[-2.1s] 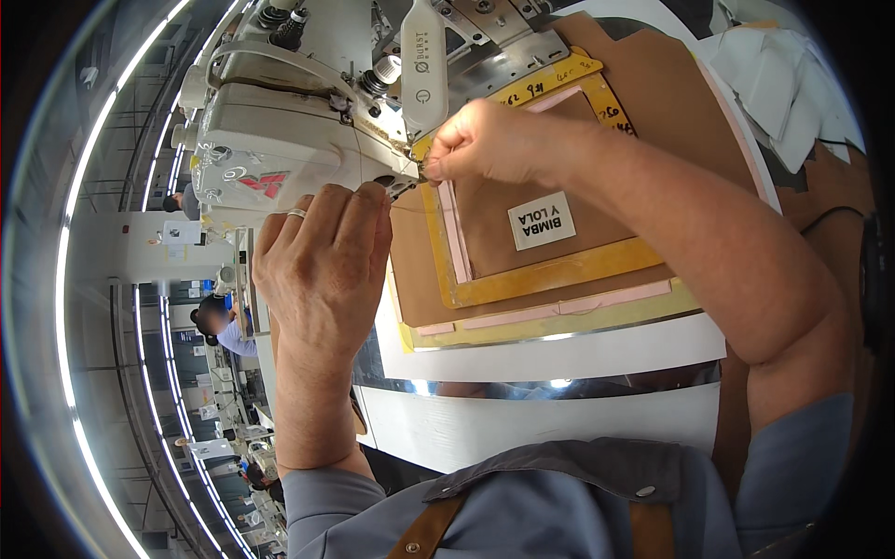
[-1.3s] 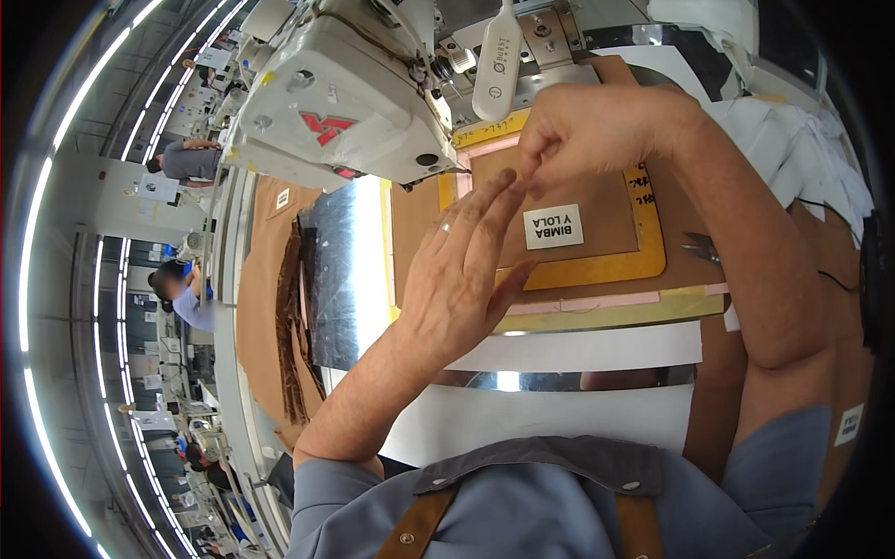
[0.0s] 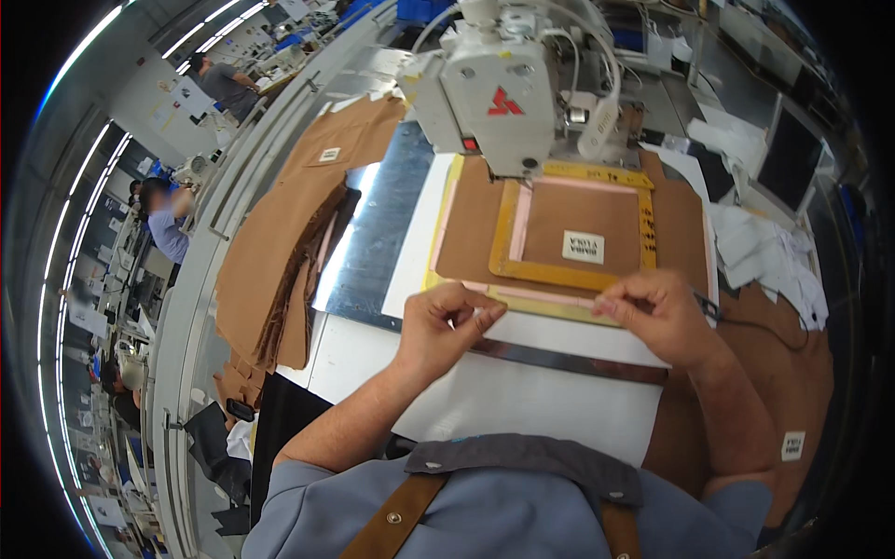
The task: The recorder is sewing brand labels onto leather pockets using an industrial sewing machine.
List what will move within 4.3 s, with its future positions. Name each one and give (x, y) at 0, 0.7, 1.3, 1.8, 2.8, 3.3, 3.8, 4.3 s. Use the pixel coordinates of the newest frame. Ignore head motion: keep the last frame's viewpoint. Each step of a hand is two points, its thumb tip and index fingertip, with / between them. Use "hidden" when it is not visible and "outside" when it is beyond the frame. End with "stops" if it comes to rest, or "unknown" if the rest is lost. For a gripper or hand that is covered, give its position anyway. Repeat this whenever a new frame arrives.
brown sewing thread: (550, 307) (579, 293) (566, 301) (560, 282) (548, 298) (554, 261) (551, 223) (549, 210)
left hand: (497, 309)/(494, 312) (537, 328)/(533, 305) (571, 310)/(552, 289) (548, 283)/(544, 277) (545, 283)/(545, 265) (551, 258)/(545, 252) (540, 225)/(537, 224) (544, 216)/(539, 212)
right hand: (606, 301)/(600, 306) (639, 280)/(607, 282) (626, 297)/(547, 287) (595, 303)/(543, 305) (605, 275)/(554, 304) (565, 258)/(573, 247) (561, 223)/(561, 224) (556, 212)/(556, 212)

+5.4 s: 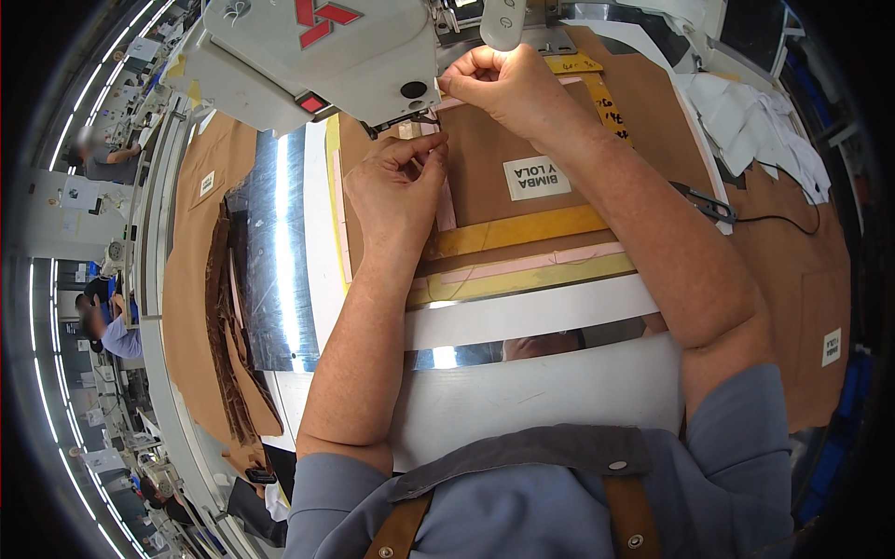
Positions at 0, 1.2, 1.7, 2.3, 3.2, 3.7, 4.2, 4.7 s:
white wiping cloth: (794, 154) (794, 154) (794, 154) (794, 154) (794, 154) (794, 154) (784, 139) (801, 133)
brown sewing thread: (442, 119) (439, 118) (432, 116) (431, 106) (344, 272) (346, 296) (348, 311) (349, 320)
left hand: (439, 153)/(439, 139) (436, 150)/(430, 139) (426, 132)/(414, 126) (427, 113)/(417, 124) (250, 448)/(239, 431) (324, 433)/(315, 436) (329, 377)/(325, 382) (345, 376)/(342, 383)
right hand: (446, 85)/(451, 91) (440, 99)/(444, 94) (433, 100)/(440, 89) (440, 87)/(440, 106) (480, 58)/(466, 63) (578, 105)/(579, 97) (796, 140)/(799, 131) (792, 85)/(787, 78)

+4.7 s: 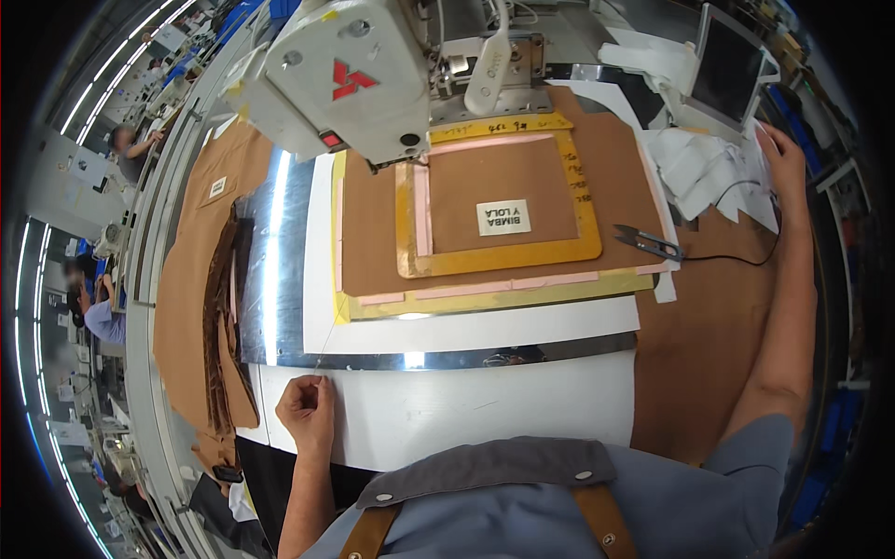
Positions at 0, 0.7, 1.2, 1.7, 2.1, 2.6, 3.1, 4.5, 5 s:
white wiping cloth: (762, 175) (469, 199) (468, 201) (469, 199) (469, 201) (459, 203) (446, 207) (462, 207) (464, 204)
right hand: (757, 130)/(754, 125) (430, 156)/(430, 156) (432, 161)/(438, 145) (432, 158)/(436, 148) (434, 166)/(437, 152) (431, 160)/(435, 142) (430, 161)/(440, 147) (431, 164)/(432, 147) (425, 158)/(427, 143)

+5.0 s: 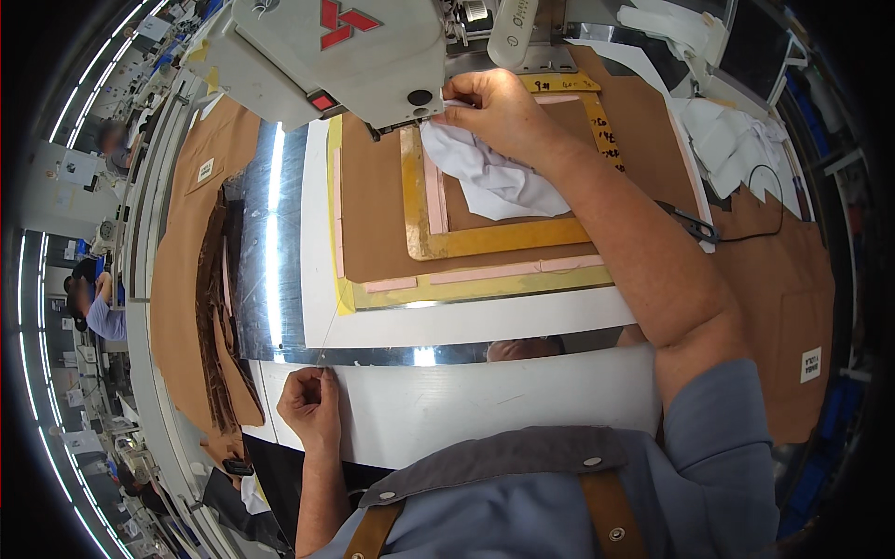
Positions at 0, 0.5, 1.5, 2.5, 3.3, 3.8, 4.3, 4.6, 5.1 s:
white wiping cloth: (488, 176) (487, 179) (501, 167) (516, 175) (795, 176) (789, 179) stops
brown sewing thread: (334, 319) (333, 321) (330, 319) (326, 315) (400, 315) (492, 313) (507, 377) (504, 302) (569, 365)
left hand: (326, 371)/(322, 377) (325, 372)/(323, 378) (323, 371)/(320, 379) (319, 369)/(315, 375) (331, 383)/(326, 390) (593, 526)/(593, 524) (636, 550)/(633, 545) (607, 548)/(606, 543) (566, 399)/(592, 350)
right hand: (433, 123)/(435, 106) (444, 118)/(439, 105) (465, 114)/(461, 99) (482, 130)/(475, 112) (805, 162)/(808, 149) (497, 305)/(452, 319) (617, 297)/(599, 258) (437, 144)/(449, 125) (594, 384)/(584, 376)

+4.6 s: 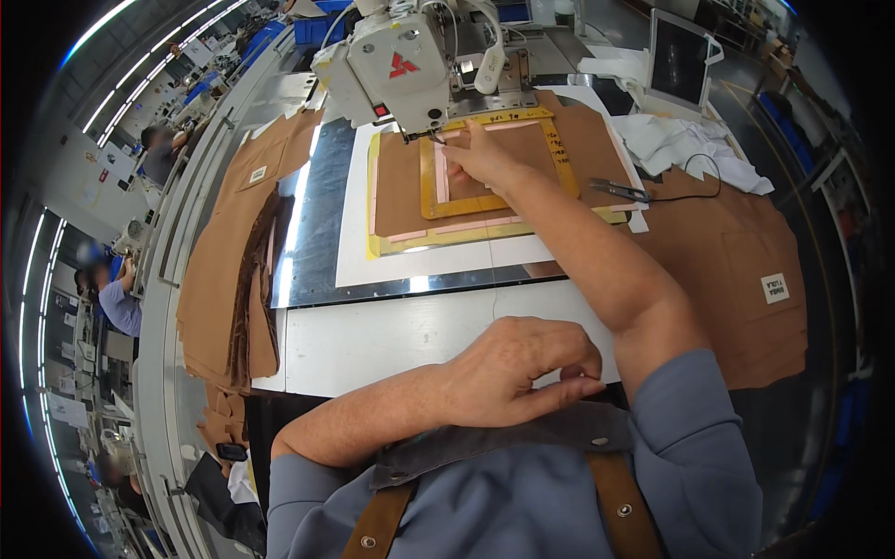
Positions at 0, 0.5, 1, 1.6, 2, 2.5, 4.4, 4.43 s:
thread snips on a black cord: (618, 190) (618, 190) (618, 190) (616, 174) (497, 215) (483, 184) (558, 152) (558, 153)
brown sewing thread: (492, 273) (536, 278) (436, 317) (456, 188) (457, 183) (474, 185) (447, 155) (446, 154)
left hand: (590, 399)/(586, 389) (534, 296)/(544, 247) (433, 321)/(428, 323) (454, 189)/(450, 197) (452, 182)/(454, 184) (466, 190)/(468, 194) (445, 160)/(443, 160) (445, 158)/(442, 158)
right hand: (444, 150)/(453, 143) (549, 270)/(544, 276) (606, 197)/(603, 190) (629, 179)/(621, 172) (488, 215)/(478, 214) (483, 189)/(478, 195) (548, 157)/(554, 150) (548, 158)/(554, 151)

